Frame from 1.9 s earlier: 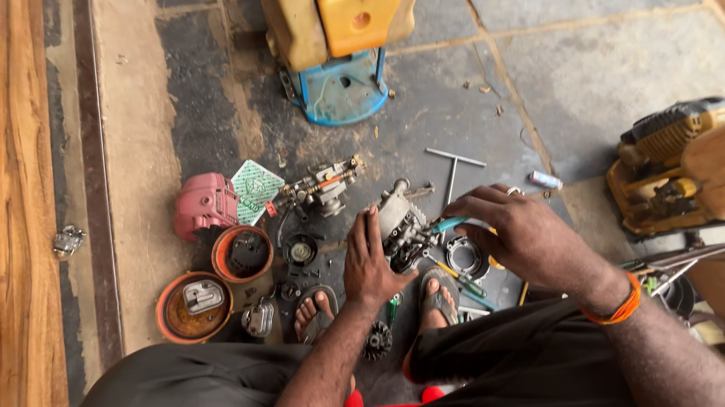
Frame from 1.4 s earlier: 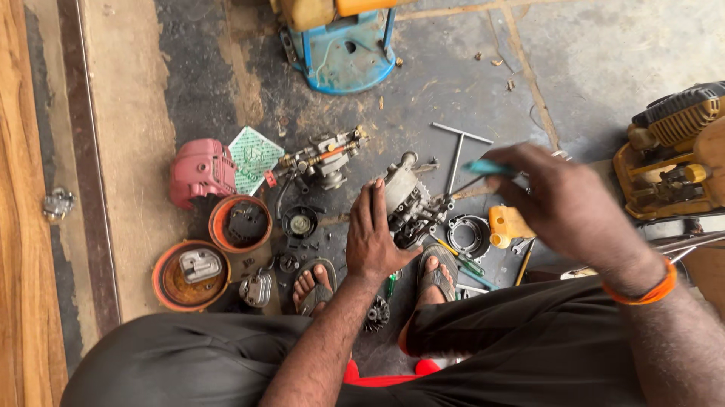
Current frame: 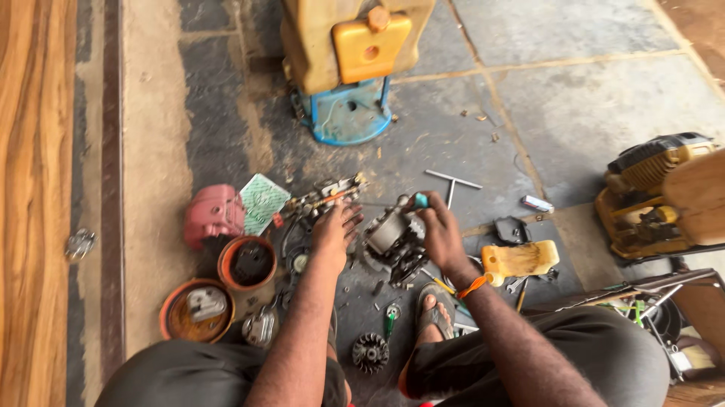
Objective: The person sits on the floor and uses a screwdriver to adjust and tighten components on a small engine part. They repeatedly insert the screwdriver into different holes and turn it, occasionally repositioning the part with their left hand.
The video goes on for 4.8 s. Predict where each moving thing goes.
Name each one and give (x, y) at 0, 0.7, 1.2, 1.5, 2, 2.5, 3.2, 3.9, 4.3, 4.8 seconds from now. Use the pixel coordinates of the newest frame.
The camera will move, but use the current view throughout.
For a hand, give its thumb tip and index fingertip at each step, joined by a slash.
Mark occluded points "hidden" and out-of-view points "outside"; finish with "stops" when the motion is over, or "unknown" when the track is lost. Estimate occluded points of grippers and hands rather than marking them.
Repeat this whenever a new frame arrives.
teal T-handle screwdriver: (416, 202) (412, 214) (414, 214) (423, 214) (439, 213) (457, 213) (452, 227) (426, 228) (422, 215) (465, 194)
small grey metal engine block: (395, 240) (395, 240) (395, 240) (395, 240) (408, 240) (401, 241) (405, 245) (405, 246) (413, 243) (434, 239)
left hand: (338, 202)/(351, 201) (339, 195)/(350, 190) (342, 196)/(352, 193) (344, 200)/(366, 201) (402, 222)/(384, 216) (390, 230)/(381, 218) (394, 223)/(385, 219) (398, 224)/(387, 216) (405, 222)/(394, 200) (421, 233)/(424, 212)
right hand: (423, 207)/(411, 200) (394, 216)/(404, 215) (396, 216)/(408, 216) (406, 215)/(414, 218) (426, 218)/(425, 210) (444, 216)/(451, 204) (439, 232)/(450, 227) (415, 238)/(427, 220) (428, 228)/(424, 206) (461, 219)/(460, 201)

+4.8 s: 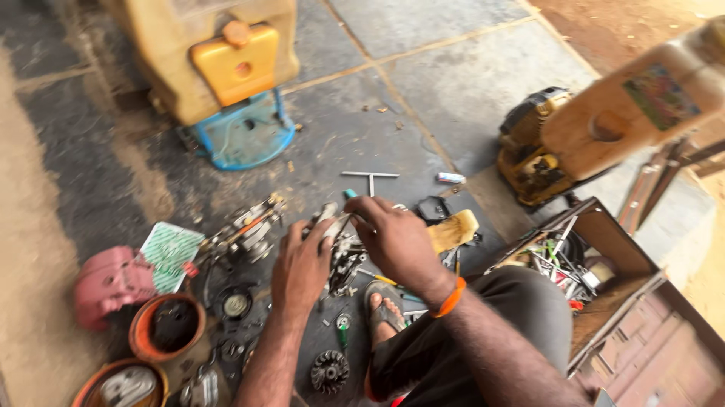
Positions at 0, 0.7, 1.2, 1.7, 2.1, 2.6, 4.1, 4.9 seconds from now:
teal T-handle screwdriver: (350, 198) (374, 242) (366, 232) (362, 237) (362, 232) (365, 232) (363, 228) (358, 231)
small grey metal engine block: (340, 248) (359, 265) (346, 275) (342, 277) (343, 276) (344, 275) (342, 274) (337, 271)
left hand: (331, 242)/(330, 221) (355, 261)/(353, 243) (350, 264)/(350, 255) (345, 265)/(340, 255) (344, 265)/(342, 260) (347, 264)/(340, 256) (343, 260)/(336, 254) (340, 263)/(331, 254)
right hand: (352, 223)/(347, 207) (386, 244)/(354, 227) (357, 261)/(358, 253) (342, 257)/(349, 251) (343, 257)/(338, 246) (348, 255)/(352, 250) (343, 256)/(349, 248) (340, 253)/(346, 249)

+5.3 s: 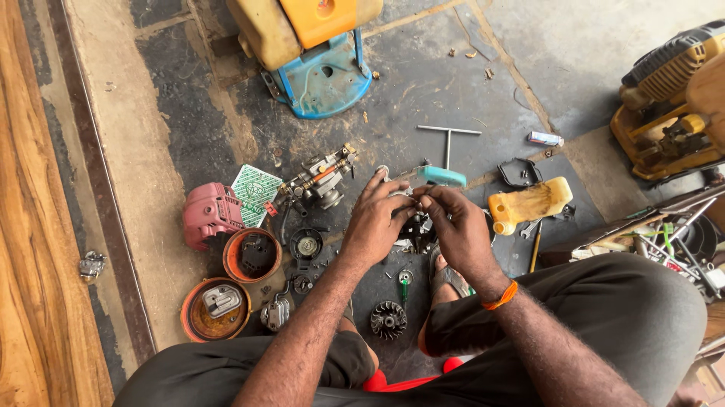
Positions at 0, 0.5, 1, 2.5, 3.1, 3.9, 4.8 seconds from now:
teal T-handle screwdriver: (442, 177) (449, 181) (442, 172) (453, 173) (448, 167) (457, 168) (471, 158)
right hand: (421, 203)/(420, 195) (419, 199)/(420, 194) (420, 202)/(427, 198) (423, 195)/(420, 187) (425, 198)/(423, 188) (424, 194)/(421, 181) (437, 187)/(438, 170)

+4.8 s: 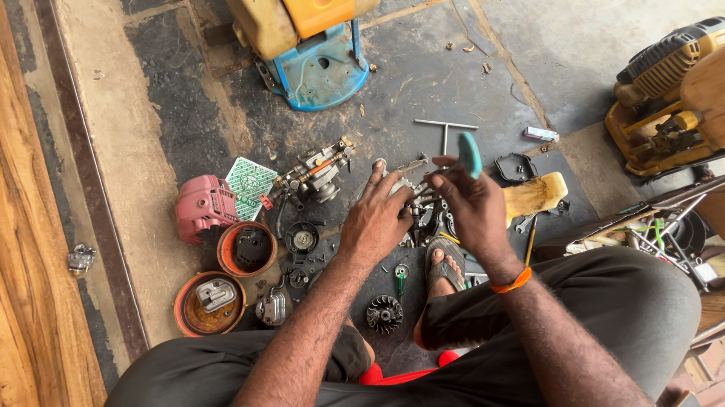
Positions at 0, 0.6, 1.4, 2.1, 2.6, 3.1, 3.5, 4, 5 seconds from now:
teal T-handle screwdriver: (468, 157) (466, 164) (466, 165) (472, 164) (456, 177) (466, 171) (479, 180) (470, 172) (469, 178)
left hand: (407, 218)/(406, 197) (405, 215)/(405, 203) (406, 213)/(406, 201) (397, 209)/(403, 196) (401, 198)/(406, 188) (399, 201)/(406, 188) stops
right hand: (435, 185)/(435, 169) (442, 187)/(445, 185) (438, 189)/(445, 188) (438, 187)/(449, 193) (435, 195)/(434, 185) (441, 190)/(443, 190) (438, 195)/(445, 182) (439, 194)/(447, 186) (441, 195)/(435, 188)

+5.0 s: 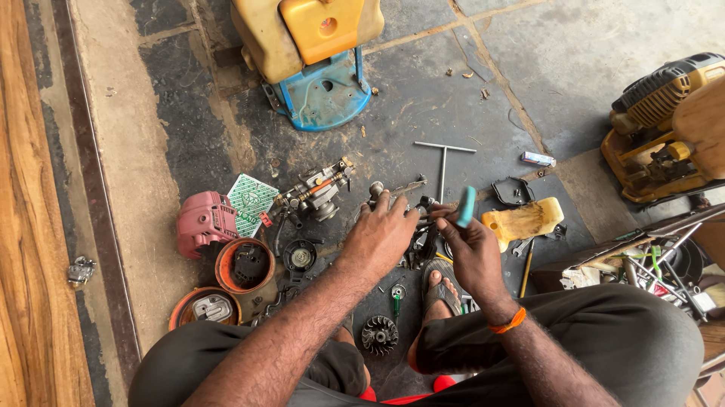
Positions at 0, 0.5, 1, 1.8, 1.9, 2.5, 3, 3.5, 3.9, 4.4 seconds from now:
small grey metal engine block: (417, 231) (418, 232) (409, 233) (395, 222) stops
left hand: (398, 233)/(404, 212) (403, 225)/(409, 210) (401, 191)/(406, 198) (431, 229)/(433, 218) (432, 228)/(432, 218) (428, 227)/(434, 213) (434, 228)/(429, 223) (436, 225)/(435, 214) (437, 228)/(430, 219) (434, 229)/(428, 224)
right hand: (438, 223)/(432, 216) (439, 223)/(438, 214) (436, 222)/(443, 220) (439, 224)/(447, 205) (437, 223)/(447, 208) (439, 225)/(431, 215) (439, 228)/(442, 213) stops

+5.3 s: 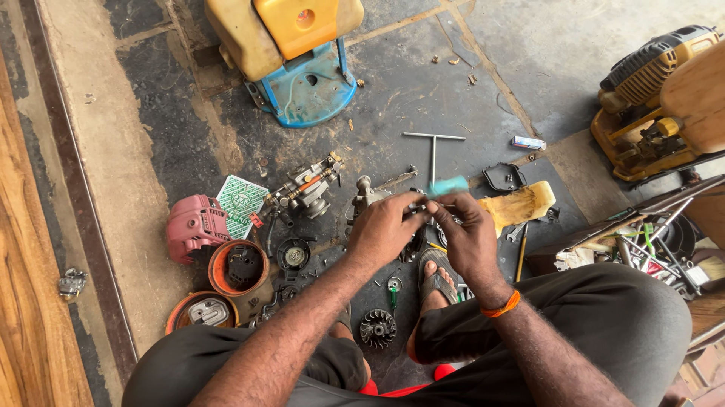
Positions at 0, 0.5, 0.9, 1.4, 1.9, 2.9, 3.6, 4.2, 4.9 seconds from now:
teal T-handle screwdriver: (447, 187) (448, 192) (449, 188) (449, 188) (454, 179) (467, 167) (439, 169) (429, 169) (430, 167)
small grey metal engine block: (382, 210) (381, 209) (385, 208) (386, 207) (387, 208) (394, 218) (400, 221) (405, 218) (406, 216)
left hand: (425, 217)/(421, 201) (425, 220)/(416, 205) (400, 226)/(403, 207) (399, 227)/(404, 211) (410, 228)/(407, 211) (354, 175)/(364, 183) (399, 195)/(396, 189) (401, 200)/(399, 193) (405, 199)/(401, 190)
right hand: (429, 210)/(429, 201) (427, 209)/(428, 198) (424, 208)/(422, 195) (430, 209)/(428, 206) (432, 203)/(433, 198) (439, 180)/(436, 176) (415, 182)/(419, 180) (406, 190)/(408, 173) (410, 187)/(406, 175)

